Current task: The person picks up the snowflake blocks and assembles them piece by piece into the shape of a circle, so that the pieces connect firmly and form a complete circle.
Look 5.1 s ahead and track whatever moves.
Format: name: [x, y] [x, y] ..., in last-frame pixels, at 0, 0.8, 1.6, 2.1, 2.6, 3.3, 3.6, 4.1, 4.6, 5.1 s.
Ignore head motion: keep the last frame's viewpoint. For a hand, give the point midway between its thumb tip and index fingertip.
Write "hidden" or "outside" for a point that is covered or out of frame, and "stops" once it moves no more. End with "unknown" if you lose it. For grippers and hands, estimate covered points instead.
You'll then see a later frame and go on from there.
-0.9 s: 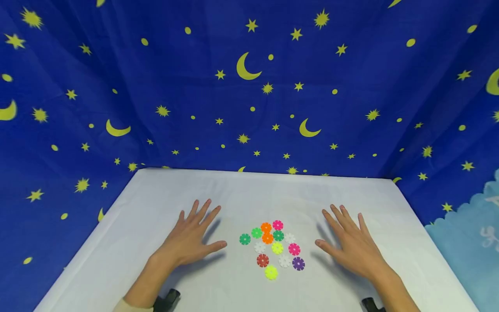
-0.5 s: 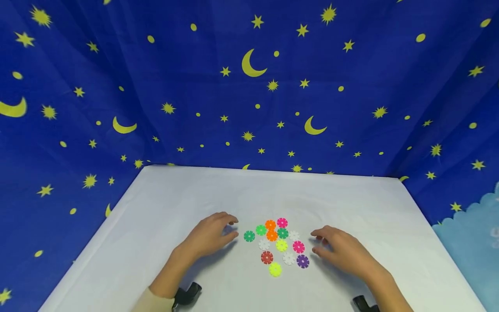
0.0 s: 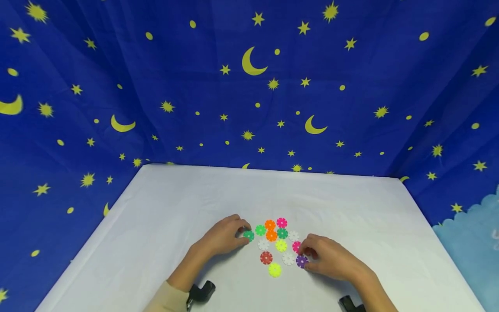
teal green snowflake block: [249, 236] [250, 233] [267, 237] [270, 240] [269, 242] [270, 245] stops
purple snowflake block: [302, 261] [296, 258] [283, 241] [279, 241] [279, 243] [277, 246] [276, 245] stops
left hand: [247, 237] [250, 232] [265, 232] [268, 235] [268, 237] [269, 240] [269, 240] [269, 245] stops
right hand: [300, 262] [297, 257] [285, 242] [281, 245] [279, 246] [277, 248] [276, 247] [281, 243] [294, 244] [296, 249]

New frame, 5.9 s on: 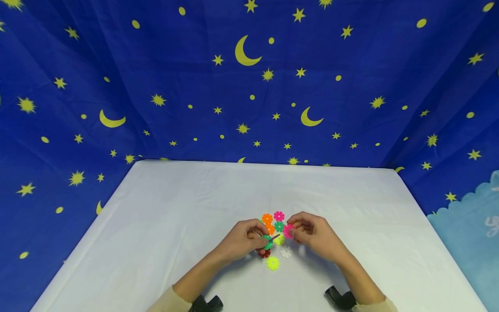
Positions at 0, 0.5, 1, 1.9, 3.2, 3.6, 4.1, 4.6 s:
teal green snowflake block: [268, 243] [269, 243] [269, 243] [267, 250] [262, 253] stops
purple snowflake block: [275, 237] [276, 239] [277, 240] [272, 242] [267, 244] stops
pink snowflake block: [289, 231] [287, 232] [286, 234] [280, 236] [272, 235] stops
white snowflake block: [286, 251] [286, 251] [286, 251] [286, 251] [286, 251] [287, 253] [287, 240] [285, 233]
right hand: [288, 230] [287, 232] [284, 233] [278, 232] [283, 251] [283, 254] [282, 243] [282, 236]

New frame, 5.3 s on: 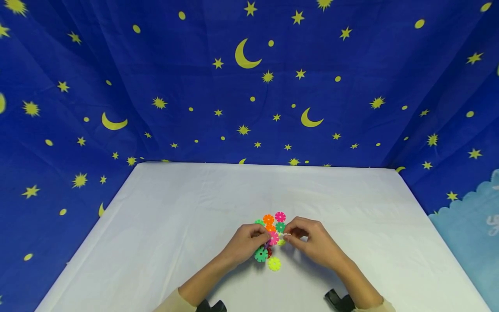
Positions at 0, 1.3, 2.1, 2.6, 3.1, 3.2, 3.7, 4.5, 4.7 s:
neon yellow snowflake block: [281, 240] [281, 240] [281, 240] [281, 240] [281, 242] [281, 242] [285, 233] stops
right hand: [282, 238] [280, 242] [277, 242] [279, 240] [282, 243] [283, 242] [284, 232] [285, 228] [284, 228]

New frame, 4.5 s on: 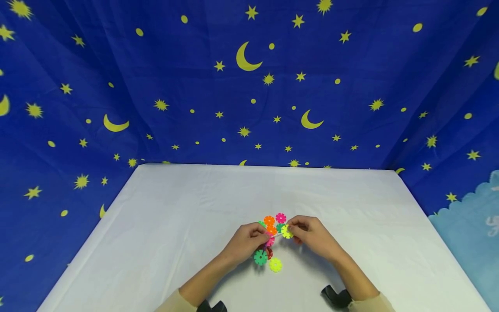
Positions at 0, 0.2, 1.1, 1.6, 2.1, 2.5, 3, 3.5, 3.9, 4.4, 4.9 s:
teal green snowflake block: [260, 257] [261, 258] [261, 258] [267, 270] stops
purple snowflake block: [265, 249] [265, 249] [265, 250] [268, 259] stops
pink snowflake block: [270, 241] [270, 241] [269, 242] [268, 250] stops
neon yellow snowflake block: [287, 231] [286, 232] [282, 231] [279, 234] [277, 235] [276, 235] stops

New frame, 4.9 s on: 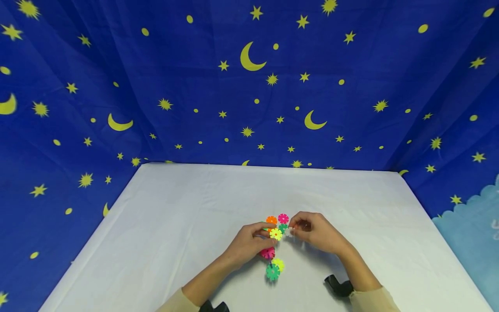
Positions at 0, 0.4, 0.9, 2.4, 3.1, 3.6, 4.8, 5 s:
teal green snowflake block: [272, 272] [272, 272] [271, 272] [270, 277] [265, 274] [266, 273] [257, 273] [258, 273]
purple snowflake block: [271, 263] [270, 262] [270, 263] [268, 266] [262, 265] [262, 264] [257, 263] [258, 263]
pink snowflake block: [268, 252] [268, 253] [268, 252] [265, 256] [258, 255] stops
neon yellow snowflake block: [276, 234] [276, 234] [277, 234] [272, 238] [265, 236] stops
white snowflake block: [289, 229] [288, 229] [288, 230] [279, 234] [272, 231] stops
neon yellow snowflake block: [278, 264] [278, 264] [278, 264] [278, 264] [278, 264] [278, 265] [286, 227] [285, 228]
left hand: [276, 234] [276, 235] [276, 236] [275, 237] [265, 233] [266, 231] [269, 234] [270, 234]
right hand: [289, 232] [289, 232] [289, 233] [282, 237] [277, 258] [279, 264] [285, 225] [285, 225]

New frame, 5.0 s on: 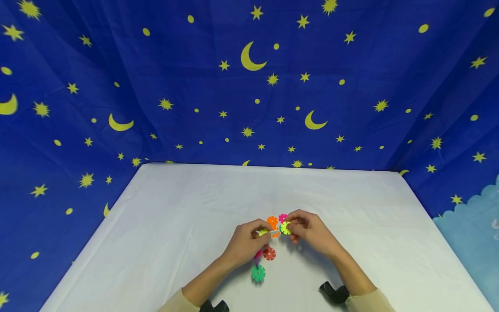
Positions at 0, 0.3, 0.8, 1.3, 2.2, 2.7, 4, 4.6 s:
teal green snowflake block: [258, 273] [261, 274] [263, 275] [268, 277] [273, 274] [274, 269] [276, 271] [269, 274]
white snowflake block: [274, 232] [276, 233] [275, 234] [275, 235] [265, 228] hidden hidden hidden
neon yellow snowflake block: [285, 228] [286, 229] [284, 231] [283, 231] [273, 225] [268, 222] [269, 224] [270, 228]
dark red snowflake block: [270, 254] [270, 254] [270, 254] [270, 254] [270, 254] [270, 254] [279, 233] [280, 229]
left hand: [270, 234] [272, 235] [273, 236] [274, 237] [267, 225] stops
right hand: [285, 225] [284, 226] [282, 229] [280, 229] [278, 227] [269, 255] [278, 236] [279, 232]

